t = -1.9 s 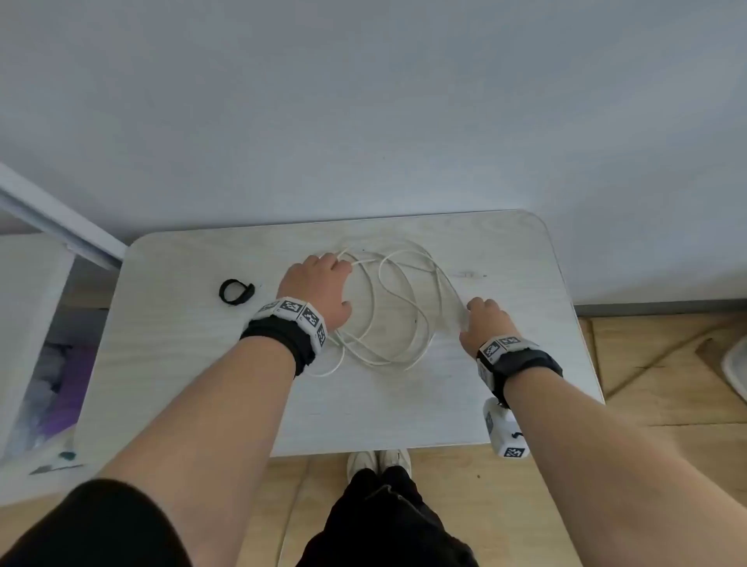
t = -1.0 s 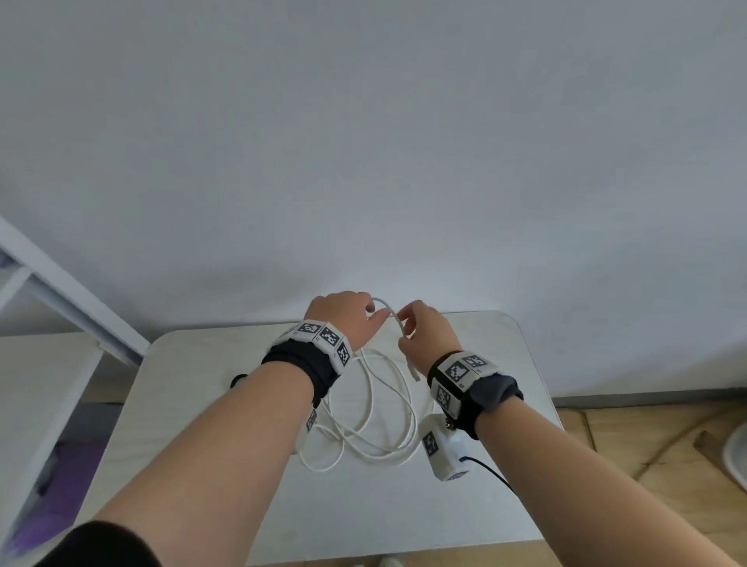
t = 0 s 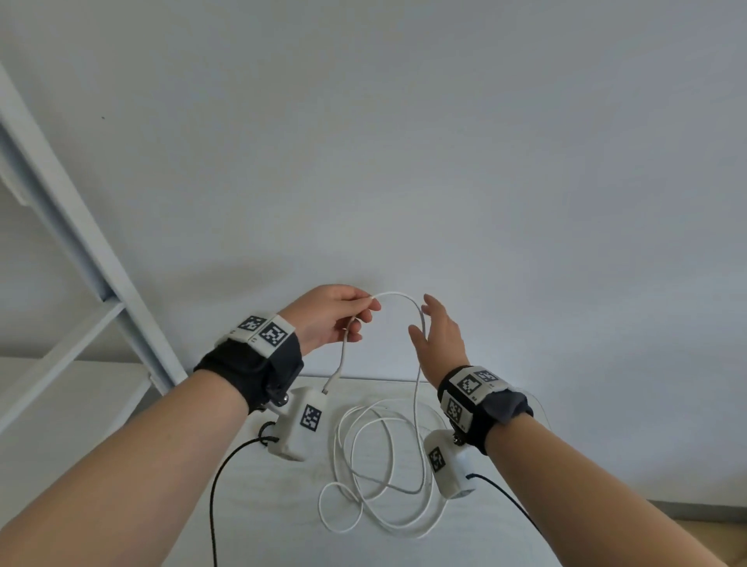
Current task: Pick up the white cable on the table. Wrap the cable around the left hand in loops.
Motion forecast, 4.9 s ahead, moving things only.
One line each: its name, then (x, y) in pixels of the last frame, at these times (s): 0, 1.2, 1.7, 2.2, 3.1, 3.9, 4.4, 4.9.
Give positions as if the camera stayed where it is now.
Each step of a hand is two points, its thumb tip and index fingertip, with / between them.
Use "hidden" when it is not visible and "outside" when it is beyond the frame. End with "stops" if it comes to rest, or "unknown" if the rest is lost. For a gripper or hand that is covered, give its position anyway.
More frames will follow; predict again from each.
white cable: (403, 433) (373, 421) (375, 425) (373, 424) (369, 420) (368, 425) (369, 426) (370, 420)
left hand: (370, 302)/(379, 310) (332, 281)/(347, 284) (350, 308)/(369, 310) (345, 303)/(366, 317) (246, 222)/(248, 231) (325, 281)/(333, 297) (350, 313)/(353, 332) (346, 307)/(345, 337)
right hand: (412, 327)/(423, 300) (369, 368)/(367, 376) (354, 313)/(351, 320) (354, 297)/(380, 308) (445, 345)/(448, 369) (361, 366)/(363, 384) (357, 326)/(366, 347) (375, 319)/(407, 330)

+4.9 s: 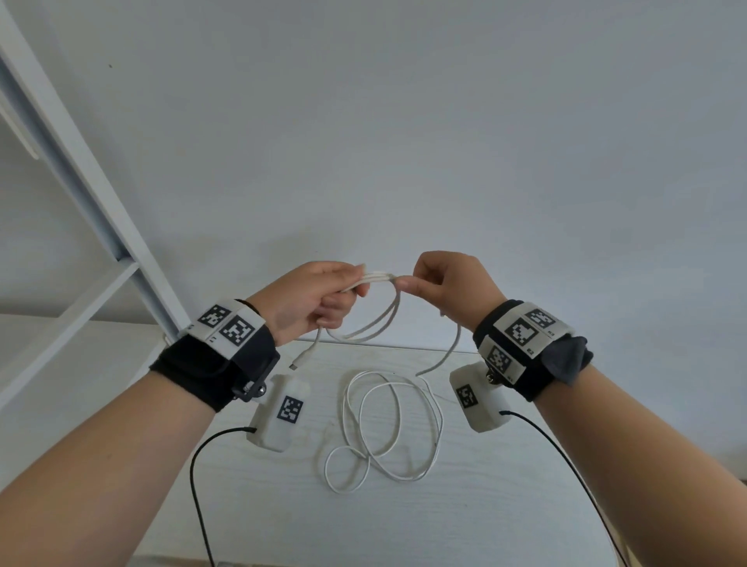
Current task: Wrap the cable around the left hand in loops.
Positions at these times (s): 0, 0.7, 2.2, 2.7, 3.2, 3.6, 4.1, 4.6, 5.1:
white cable: (385, 374) (383, 372) (349, 332) (370, 363) (374, 356) (380, 362) (361, 305) (335, 271) (340, 282)
left hand: (362, 265)/(362, 294) (295, 206)/(302, 226) (354, 279)/(360, 295) (363, 302)/(365, 318) (359, 298)/(364, 315) (358, 295)/(359, 314) (313, 233)/(317, 248) (287, 209)/(296, 222) (304, 226)/(312, 242)
right hand: (391, 279)/(422, 290) (458, 316)/(460, 336) (356, 366)/(357, 385) (358, 329)/(363, 358) (397, 283)/(401, 311) (394, 289)/(414, 309) (414, 320)/(418, 339) (423, 360)/(420, 377) (419, 331)/(410, 349)

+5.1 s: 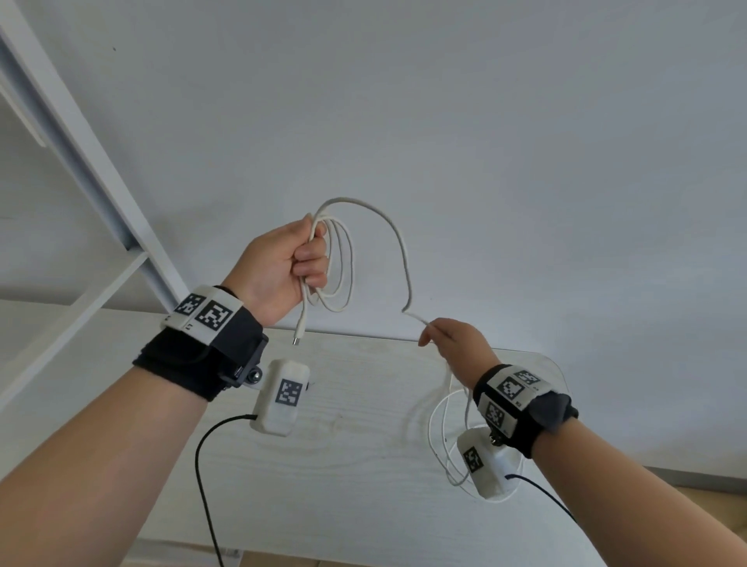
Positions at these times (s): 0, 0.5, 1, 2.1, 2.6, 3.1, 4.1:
white cable: (350, 275) (387, 299) (330, 267) (337, 304) (356, 344) (388, 350) (363, 315)
left hand: (312, 216)/(320, 234) (333, 229)/(362, 245) (297, 201)/(312, 226) (346, 265)/(355, 279) (374, 315)/(372, 335) (371, 314)/(373, 337) (334, 256)/(339, 271)
right hand: (431, 326)/(422, 345) (452, 345)/(442, 362) (409, 373)/(411, 396) (381, 404)/(402, 420) (395, 331)/(407, 356) (403, 307)/(414, 331) (399, 388)/(386, 364)

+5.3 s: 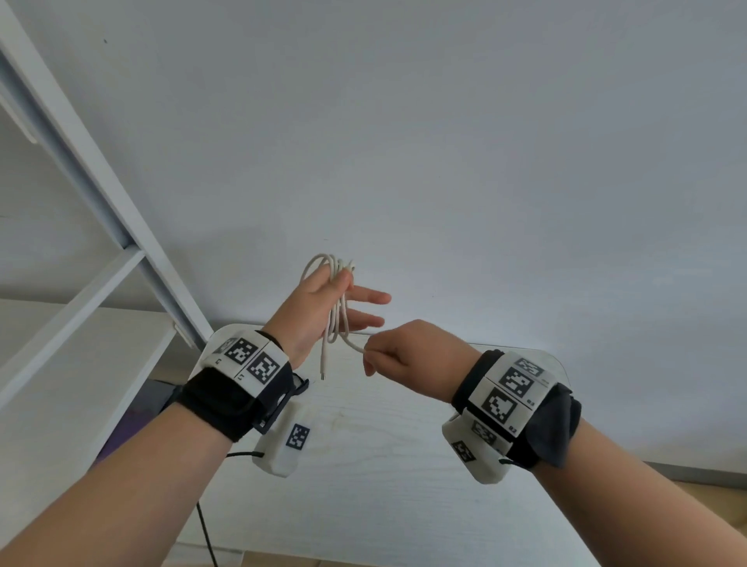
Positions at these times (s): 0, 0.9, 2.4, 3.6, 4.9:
white cable: (336, 304) (382, 358) (326, 300) (370, 343) (343, 328)
left hand: (349, 266)/(358, 284) (382, 309)/(375, 340) (334, 266)/(345, 289) (336, 275)/(338, 314) (367, 299)/(361, 308)
right hand: (367, 349)/(368, 371) (392, 308)/(419, 313) (354, 353)/(362, 369) (400, 302)/(413, 333) (381, 341)/(373, 346)

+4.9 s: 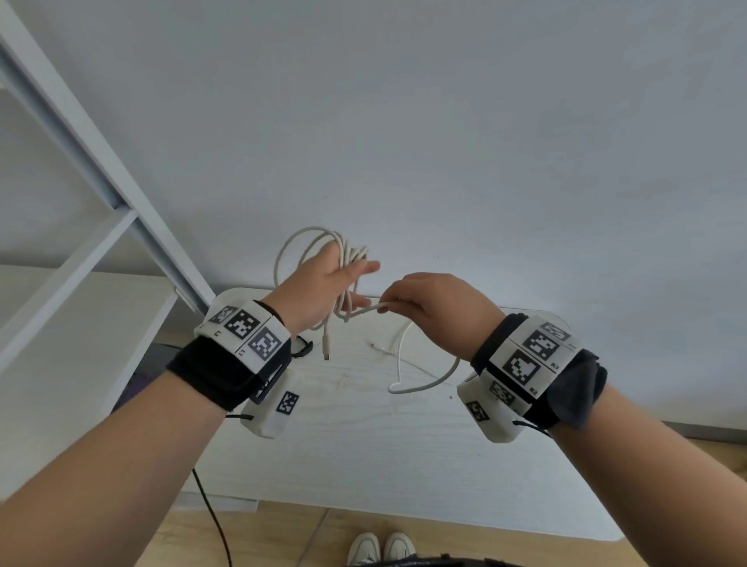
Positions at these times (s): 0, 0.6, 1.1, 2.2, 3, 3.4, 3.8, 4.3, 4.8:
white cable: (344, 286) (377, 317) (385, 338) (311, 247) (305, 246) (337, 261) (357, 289) (386, 305) (384, 326)
left hand: (369, 256)/(363, 265) (390, 300)/(386, 317) (370, 272)/(368, 299) (276, 206)/(271, 220) (316, 213)/(315, 207) (363, 260)/(367, 243) (376, 275)/(383, 284) (390, 265)/(380, 316) (381, 264)/(381, 319)
right hand: (384, 299)/(377, 305) (393, 276)/(410, 276) (416, 250)/(422, 278) (410, 305)/(399, 308) (384, 322)/(367, 325) (367, 321)/(347, 324) (377, 294)/(354, 300) (382, 280)/(397, 261) (393, 280)/(422, 284)

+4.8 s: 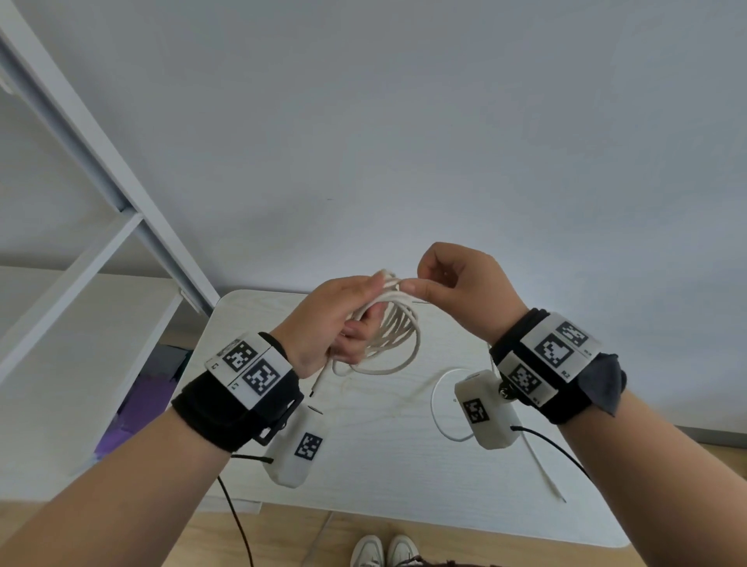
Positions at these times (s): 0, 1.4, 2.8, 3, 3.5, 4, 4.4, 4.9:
white cable: (388, 330) (339, 270) (391, 356) (388, 345) (354, 274) (316, 240) (274, 231) (275, 250)
left hand: (385, 267)/(385, 323) (359, 237)/(363, 245) (409, 292)/(385, 345) (394, 283)/(369, 327) (295, 201)/(309, 246) (262, 191)/(272, 216) (225, 185)/(230, 204) (272, 210)/(281, 217)
right hand: (397, 283)/(426, 287) (393, 311)/(385, 328) (392, 303)/(444, 303) (408, 281)/(446, 299) (425, 274)/(453, 310) (410, 309)/(451, 330) (436, 314)/(430, 321) (424, 321)/(401, 317)

